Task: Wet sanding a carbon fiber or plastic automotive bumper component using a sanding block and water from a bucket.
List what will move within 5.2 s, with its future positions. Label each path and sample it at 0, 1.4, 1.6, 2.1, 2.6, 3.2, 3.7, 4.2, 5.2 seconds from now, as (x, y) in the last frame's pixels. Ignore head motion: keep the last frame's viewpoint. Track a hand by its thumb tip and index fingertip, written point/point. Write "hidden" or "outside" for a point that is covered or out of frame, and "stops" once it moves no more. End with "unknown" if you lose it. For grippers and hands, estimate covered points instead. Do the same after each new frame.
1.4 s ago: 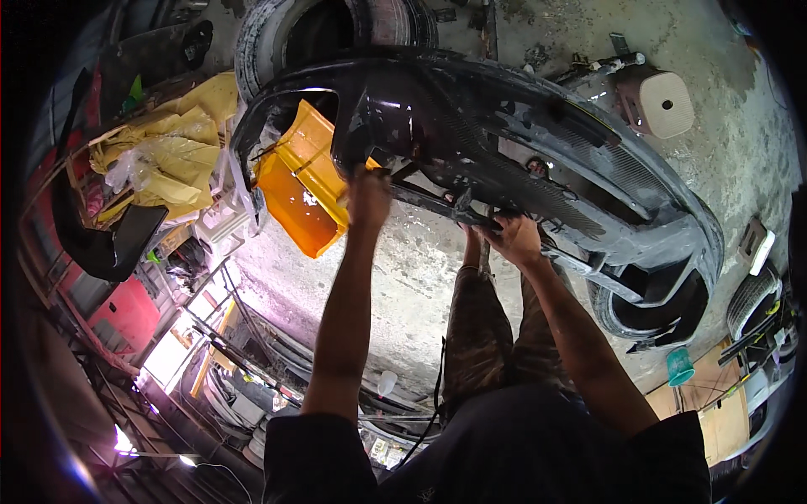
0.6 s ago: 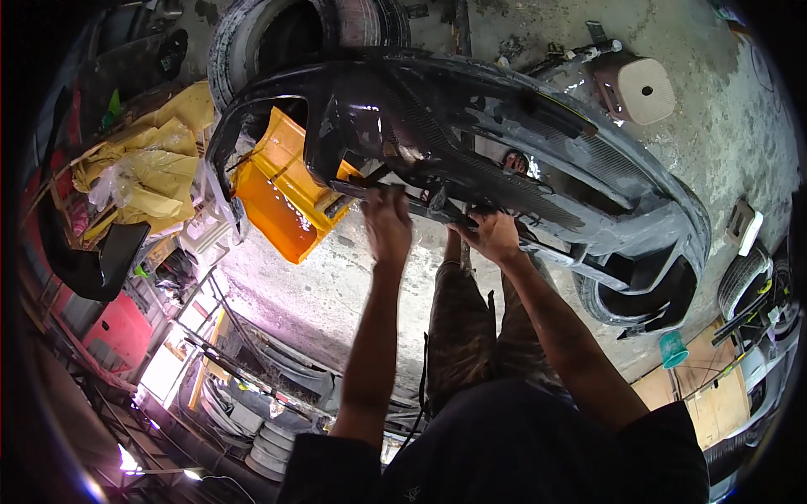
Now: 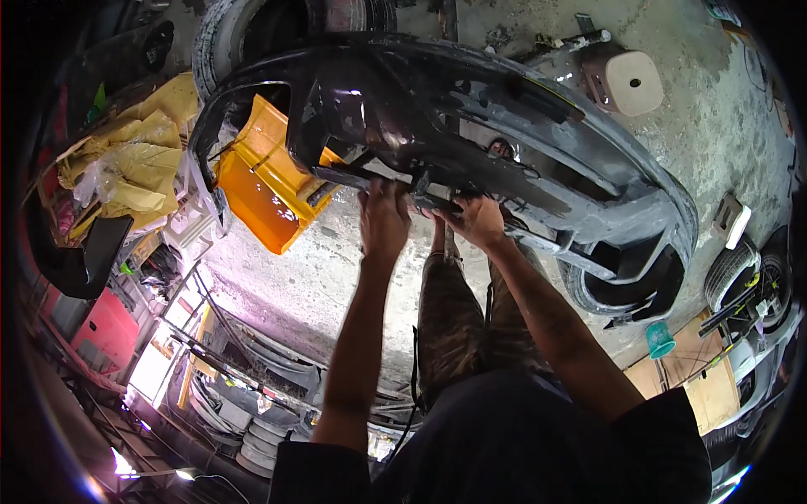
tan sanding block wrapped in black sandpaper: (388, 189) (361, 177) (384, 185) (302, 232) (298, 198) (365, 204) (278, 203) (268, 209) (508, 217)
left hand: (396, 190)/(392, 181) (373, 181)/(369, 166) (396, 189)/(393, 174) (296, 215)/(298, 211) (285, 179)/(293, 172) (358, 209)/(366, 205) (266, 187)/(275, 184) (256, 204)/(268, 191) (515, 221)/(504, 203)
right hand: (434, 210)/(446, 195) (433, 211)/(447, 194) (439, 209)/(455, 195) (456, 203)/(470, 188) (473, 199)/(500, 204) (369, 194)/(375, 155) (415, 234)/(415, 201) (388, 216)/(387, 180) (612, 178)/(620, 157)

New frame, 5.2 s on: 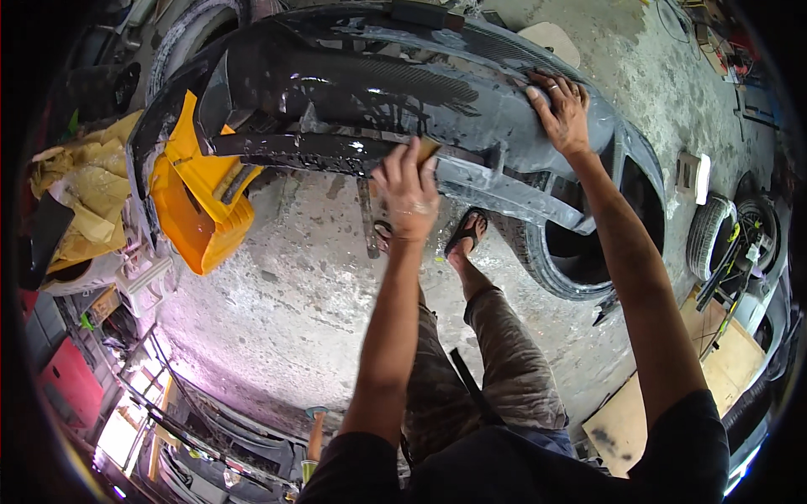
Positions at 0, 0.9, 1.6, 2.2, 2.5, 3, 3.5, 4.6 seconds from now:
tan sanding block wrapped in black sandpaper: (420, 156) (342, 135) (464, 168) (428, 164) (409, 156) (450, 171) (370, 148) (467, 168)
left hand: (429, 159)/(412, 141) (353, 133)/(341, 118) (474, 172)/(457, 156) (448, 163)/(426, 153) (435, 150)/(414, 139) (465, 169)/(460, 159) (385, 142)/(369, 133) (481, 171)/(467, 155)
right hand: (530, 91)/(532, 74) (523, 106)/(532, 62) (519, 122)/(523, 64) (514, 126)/(519, 64) (508, 123)/(513, 64) (507, 123)/(515, 66) (512, 130)/(517, 73) (506, 132)/(514, 72)

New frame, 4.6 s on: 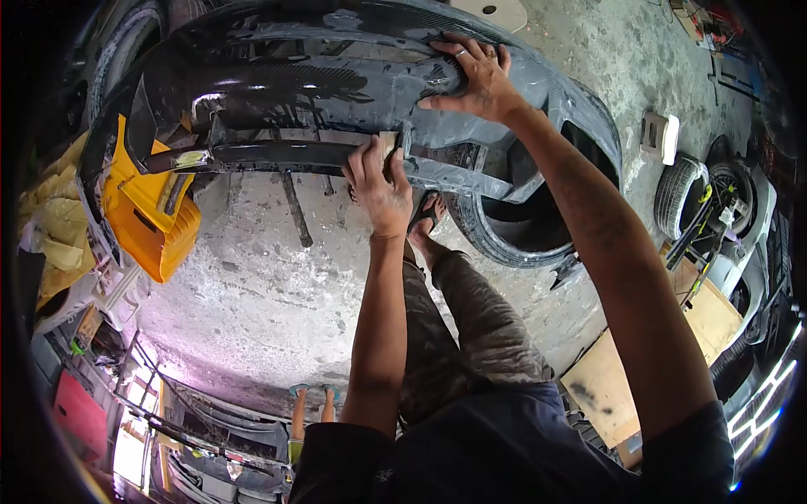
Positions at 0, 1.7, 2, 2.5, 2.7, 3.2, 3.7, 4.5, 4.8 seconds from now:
tan sanding block wrapped in black sandpaper: (383, 150) (367, 143) (358, 151) (367, 148) (380, 158) (376, 157) (367, 207) (384, 225) (393, 227)
left hand: (399, 150)/(382, 136) (386, 146)/(365, 136) (374, 148)/(353, 137) (378, 146)/(364, 133) (391, 151)/(374, 139) (395, 156)/(378, 145) (366, 179)/(352, 167) (371, 208)/(370, 188) (384, 212)/(368, 181)
right hand: (426, 107)/(436, 41) (423, 103)/(434, 38) (418, 104)/(431, 39) (421, 108)/(435, 41) (419, 109)/(435, 41) (422, 108)/(434, 42) (426, 108)/(441, 42) (409, 224)/(412, 223) (416, 198)/(419, 199)

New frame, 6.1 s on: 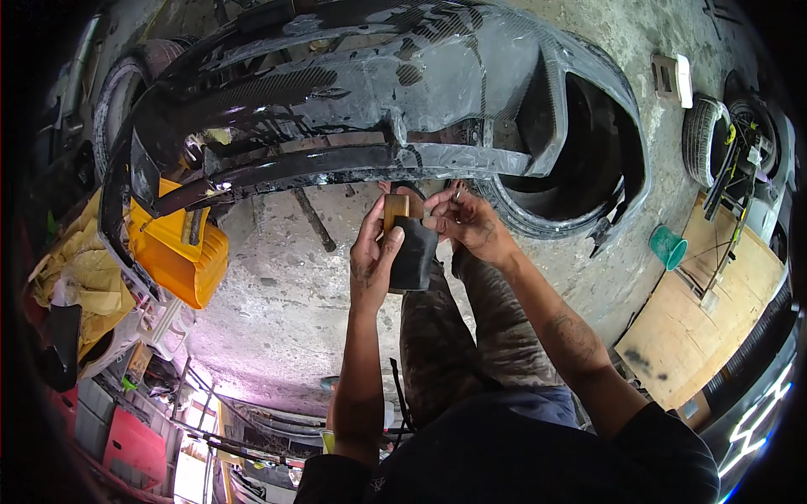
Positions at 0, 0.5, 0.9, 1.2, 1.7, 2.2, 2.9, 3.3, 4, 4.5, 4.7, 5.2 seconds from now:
tan sanding block wrapped in black sandpaper: (407, 243) (400, 244) (391, 223) (374, 160) (373, 149) (363, 153) (379, 152) (385, 161) (375, 141) (366, 144) stops
left hand: (401, 226)/(383, 195) (397, 232)/(379, 200) (396, 219)/(363, 187) (386, 165)/(354, 138) (393, 151)/(368, 129) (381, 151)/(355, 132) (392, 144)/(365, 128) (395, 160)/(372, 142) (388, 151)/(372, 123) (377, 152)/(367, 122) (375, 152)/(362, 124) (386, 145)/(360, 129)
right hand: (429, 224)/(425, 204) (416, 213)/(418, 191) (408, 203)/(407, 196) (421, 157)/(446, 139) (410, 156)/(439, 148) (410, 154)/(439, 143) (410, 151)/(441, 144) (412, 153)/(442, 143) (404, 155)/(428, 145) (399, 155)/(418, 146) (400, 153)/(415, 143) (404, 156)/(427, 146)

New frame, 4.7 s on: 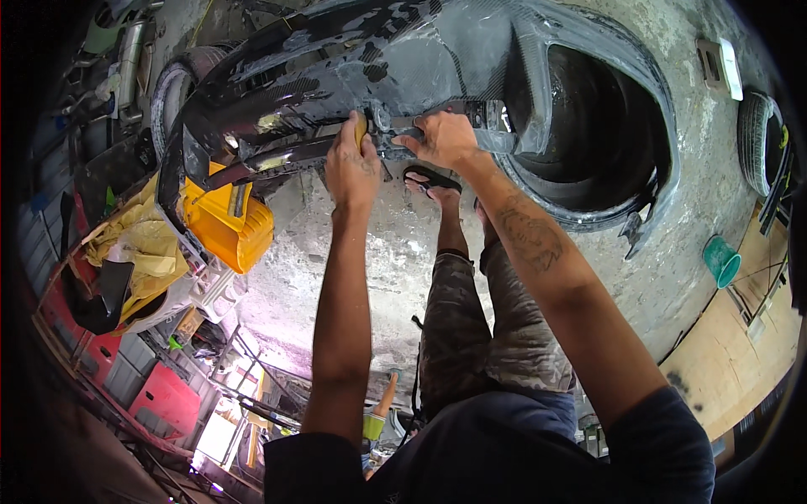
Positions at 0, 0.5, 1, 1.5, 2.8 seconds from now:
tan sanding block wrapped in black sandpaper: (359, 130) (356, 134) (385, 170) (381, 146) (370, 138)
left hand: (370, 138)/(357, 114) (378, 131)/(357, 119) (394, 166)/(377, 155) (386, 138)/(366, 127) (377, 140)/(359, 129)
right hand: (398, 138)/(419, 129) (402, 141)/(431, 132) (411, 136)/(443, 130) (407, 139)/(438, 133) (404, 139)/(434, 131)

